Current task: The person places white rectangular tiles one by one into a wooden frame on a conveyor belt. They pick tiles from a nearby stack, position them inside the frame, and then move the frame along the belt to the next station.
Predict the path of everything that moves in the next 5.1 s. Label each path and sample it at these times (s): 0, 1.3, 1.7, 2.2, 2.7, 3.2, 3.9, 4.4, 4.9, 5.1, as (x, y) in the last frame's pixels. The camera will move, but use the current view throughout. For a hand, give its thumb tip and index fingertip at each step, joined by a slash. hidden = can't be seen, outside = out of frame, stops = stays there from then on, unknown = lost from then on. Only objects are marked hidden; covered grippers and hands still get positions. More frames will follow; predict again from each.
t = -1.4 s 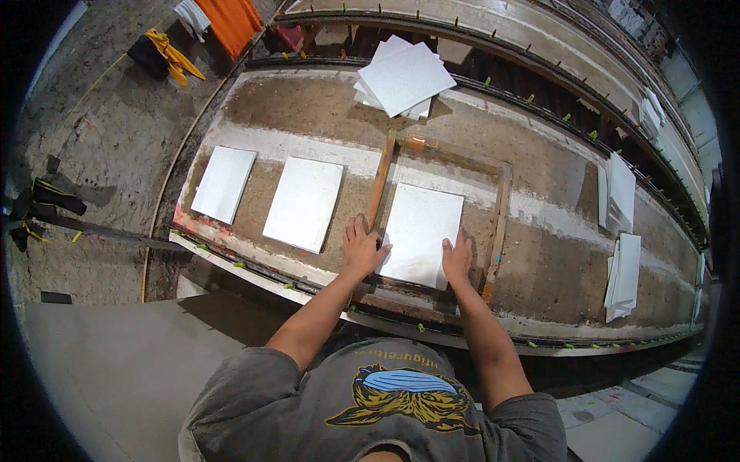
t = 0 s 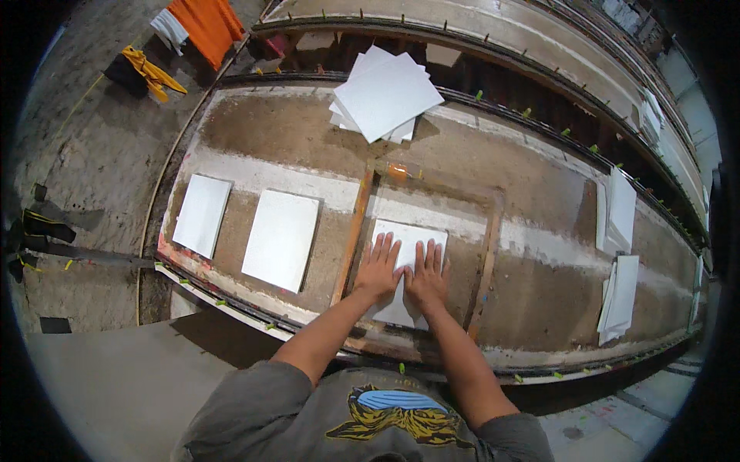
wooden frame: (419, 263) (447, 241) (508, 259) (514, 281) (519, 286) (524, 289) stops
white rectangular tile: (388, 96) (388, 96) (388, 96) (388, 96) (388, 96) (388, 96) (385, 99) (408, 122) (531, 221) (548, 267)
left hand: (402, 269)/(396, 243) (367, 268)/(352, 250) (448, 284)/(435, 264) (464, 304)/(448, 287) (464, 311)/(450, 293) (466, 303)/(454, 285) (402, 180)/(392, 174) (375, 173)/(374, 171) (480, 241)/(465, 227) (496, 286)/(489, 271)
right hand: (408, 269)/(422, 244) (506, 298)/(523, 284) (549, 305)/(563, 291) (547, 318)/(561, 306) (548, 326)/(561, 315) (541, 301)/(560, 287) (411, 117)/(421, 117) (454, 116)/(448, 119) (547, 211)/(554, 201) (558, 254)/(569, 241)

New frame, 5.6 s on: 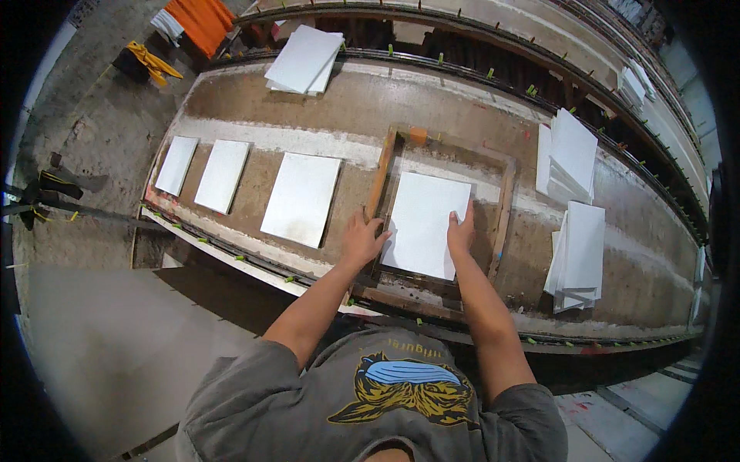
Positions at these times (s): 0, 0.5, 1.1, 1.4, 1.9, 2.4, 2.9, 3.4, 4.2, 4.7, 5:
small stack of white tiles: (577, 255) (577, 255) (577, 255) (577, 255) (577, 255) (569, 255) (582, 252) (588, 138) stops
left hand: (389, 234)/(380, 220) (389, 236)/(382, 225) (390, 238)/(390, 216) (387, 239)/(390, 219) (449, 237)/(444, 215) (545, 263)/(528, 255) (554, 256)/(539, 243) (528, 183)/(513, 175) (398, 233)/(389, 210) (423, 235)/(415, 210) (422, 235)/(415, 210)
right hand: (453, 215)/(472, 201) (449, 221)/(468, 209) (435, 228)/(452, 208) (429, 230)/(445, 210) (542, 243)/(565, 238) (580, 265)/(582, 268) (578, 284)/(589, 275) (586, 155)/(586, 170) (447, 243)/(456, 222) (434, 223)/(451, 202) (433, 227)/(454, 207)

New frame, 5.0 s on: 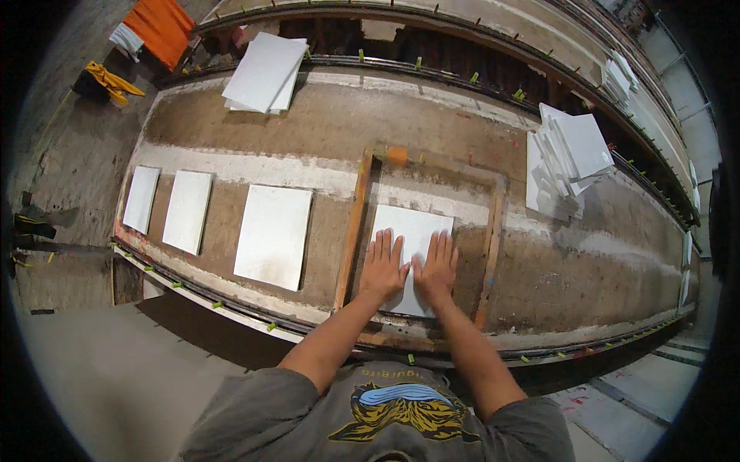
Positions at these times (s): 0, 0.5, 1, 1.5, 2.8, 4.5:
large stack of white tiles: (558, 178) (558, 178) (558, 178) (558, 178) (561, 174) (571, 138)
left hand: (407, 263)/(398, 237) (408, 266)/(400, 238) (406, 271)/(397, 242) (403, 263)/(393, 235) (521, 144)/(510, 156) (539, 115)/(524, 119)
right hand: (418, 253)/(439, 230) (424, 248)/(431, 244) (390, 201)/(395, 214) (458, 240)/(461, 246) (583, 179)/(575, 183) (589, 158)/(581, 162)

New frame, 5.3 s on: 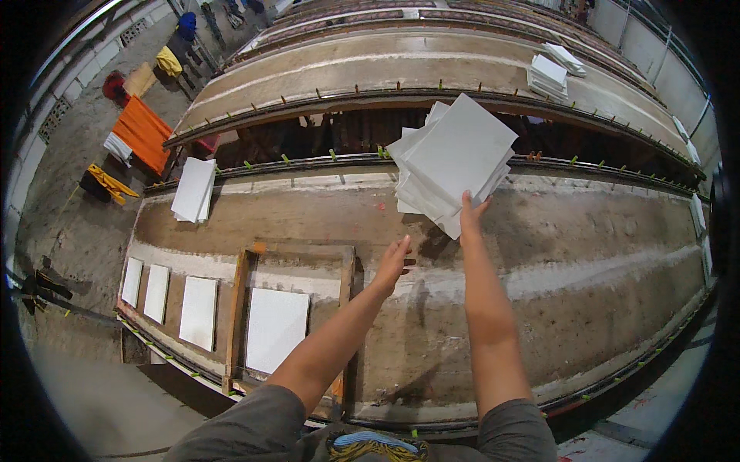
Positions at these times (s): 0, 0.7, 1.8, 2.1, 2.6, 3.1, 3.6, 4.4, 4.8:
wooden frame: (291, 328) (291, 328) (342, 329) (392, 341) (408, 331) (416, 333) stops
left hand: (406, 236)/(408, 241) (291, 298)/(280, 287) (277, 332)/(269, 327) (324, 345)/(314, 340) (344, 342)/(333, 338) (349, 348)/(339, 340) (352, 352)/(341, 344) stops
right hand: (465, 192)/(489, 197) (358, 324)/(380, 309) (424, 337)/(444, 308) (464, 353)/(484, 327) (478, 339)/(493, 313) (480, 344)/(497, 320) stops

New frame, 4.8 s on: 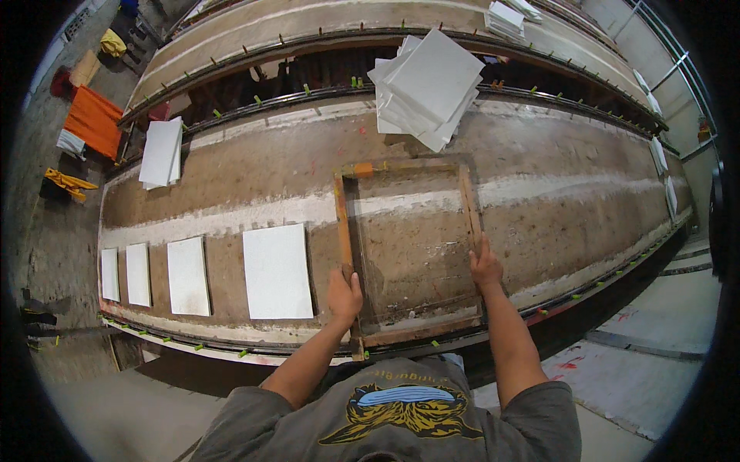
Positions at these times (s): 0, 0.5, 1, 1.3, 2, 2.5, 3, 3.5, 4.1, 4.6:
white rectangular tile: (436, 74) (436, 74) (436, 74) (436, 74) (434, 73) (442, 80) (415, 247) (401, 252) (399, 257) (400, 258)
left hand: (355, 274)/(344, 272) (356, 275)/(345, 273) (354, 274)/(343, 273) (353, 272)/(342, 269) (365, 237)/(346, 234) (387, 203)/(373, 199) (385, 251)/(371, 237) (378, 261)/(366, 257) (378, 269)/(365, 262) (384, 269)/(371, 254)
right hand: (472, 254)/(486, 233) (473, 254)/(487, 232) (471, 253)/(485, 233) (467, 253)/(482, 232) (429, 120)/(446, 119) (446, 113)/(448, 116) (438, 245)/(440, 237) (425, 246)/(431, 234) (424, 255)/(429, 237) (422, 257)/(432, 234)

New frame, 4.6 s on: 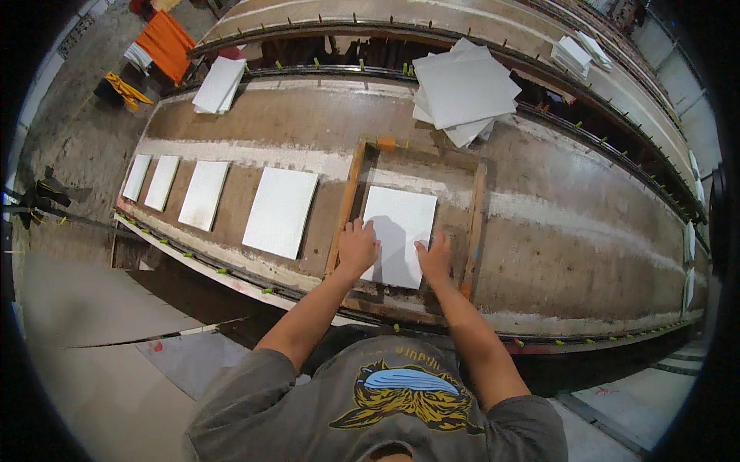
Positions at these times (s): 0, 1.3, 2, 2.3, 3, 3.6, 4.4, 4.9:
wooden frame: (407, 233) (407, 233) (407, 233) (407, 233) (413, 224) (509, 236) (505, 253) (497, 251)
left hand: (378, 241)/(370, 223) (349, 242)/(329, 216) (392, 264)/(387, 238) (355, 250)/(339, 225) (341, 246)/(329, 239) (454, 262)/(442, 247) (457, 274)/(444, 268) (447, 275)/(434, 268)
right hand: (419, 245)/(436, 226) (461, 261)/(483, 240) (401, 250)/(406, 262) (459, 259)/(480, 249) (472, 276)/(492, 263) (546, 283)/(560, 272) (540, 290)/(552, 281) (550, 288)/(555, 273)

